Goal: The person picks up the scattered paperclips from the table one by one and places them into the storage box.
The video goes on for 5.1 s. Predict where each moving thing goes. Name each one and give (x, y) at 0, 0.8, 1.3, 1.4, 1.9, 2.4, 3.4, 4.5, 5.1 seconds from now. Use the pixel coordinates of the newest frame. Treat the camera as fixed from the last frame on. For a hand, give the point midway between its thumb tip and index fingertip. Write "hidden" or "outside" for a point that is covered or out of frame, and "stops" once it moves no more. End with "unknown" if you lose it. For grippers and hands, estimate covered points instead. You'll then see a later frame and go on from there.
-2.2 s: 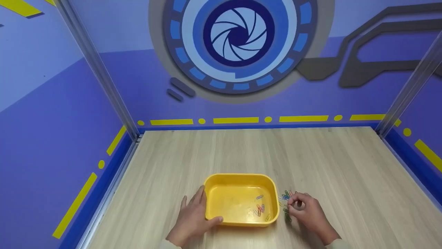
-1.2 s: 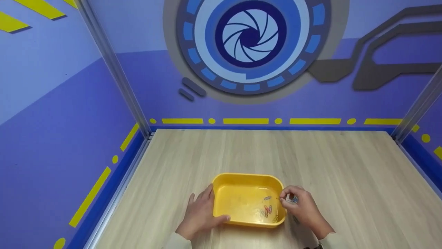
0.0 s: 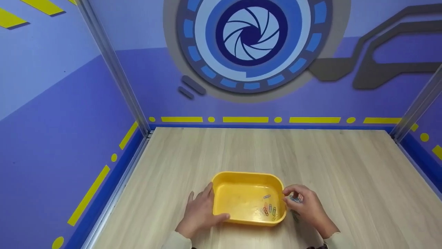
orange-red paperclip: hidden hidden (300, 211) (300, 211) (299, 213) (300, 212) (292, 198) (282, 193) (276, 194)
right hand: (286, 198) (298, 205) (301, 212) (302, 213) (300, 214) (302, 214) (296, 201) (285, 197) (279, 196)

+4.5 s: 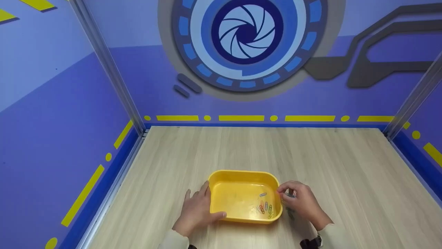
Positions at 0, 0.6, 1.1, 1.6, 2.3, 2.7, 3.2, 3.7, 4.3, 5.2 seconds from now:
orange-red paperclip: (278, 191) (271, 192) (268, 200) stops
yellow paperclip: hidden hidden hidden hidden hidden (284, 202) (284, 200) (284, 201) (286, 195) (278, 188)
right hand: (280, 195) (275, 194) (278, 193) (284, 194) (289, 206) (285, 202) (283, 201) (287, 203) (289, 200) (281, 191)

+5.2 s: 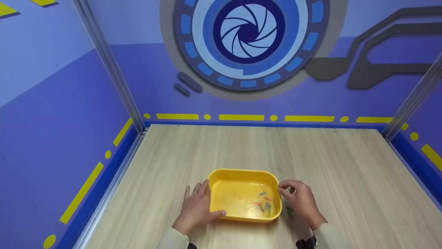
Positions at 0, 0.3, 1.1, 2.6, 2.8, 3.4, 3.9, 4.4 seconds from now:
yellow paperclip: (278, 187) (275, 190) (263, 201) stops
right hand: (280, 190) (277, 191) (288, 191) (307, 209) (307, 208) (293, 214) stops

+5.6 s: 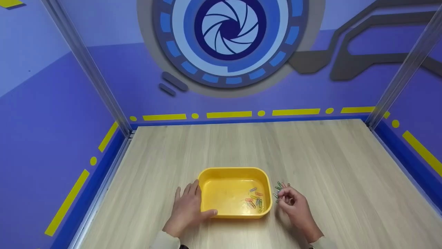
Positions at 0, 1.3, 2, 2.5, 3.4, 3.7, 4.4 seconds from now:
dark green paperclip: (276, 196) (252, 189) (243, 200) stops
right hand: (281, 200) (256, 190) (255, 186) (266, 184) (282, 190) (282, 196) (281, 203)

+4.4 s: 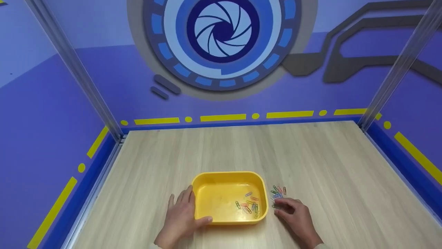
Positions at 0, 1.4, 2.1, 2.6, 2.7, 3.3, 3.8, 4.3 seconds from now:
dark green paperclip: (274, 206) (275, 209) (274, 211) (275, 208) (276, 207) (277, 201) (273, 199) (265, 196)
right hand: (277, 207) (278, 211) (278, 212) (279, 209) (280, 208) (282, 204) (278, 200) (269, 198)

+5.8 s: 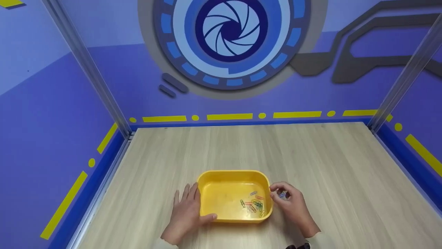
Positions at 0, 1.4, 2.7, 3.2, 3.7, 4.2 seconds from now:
right hand: (273, 192) (289, 193) (289, 196) (293, 198) (294, 200) (294, 202)

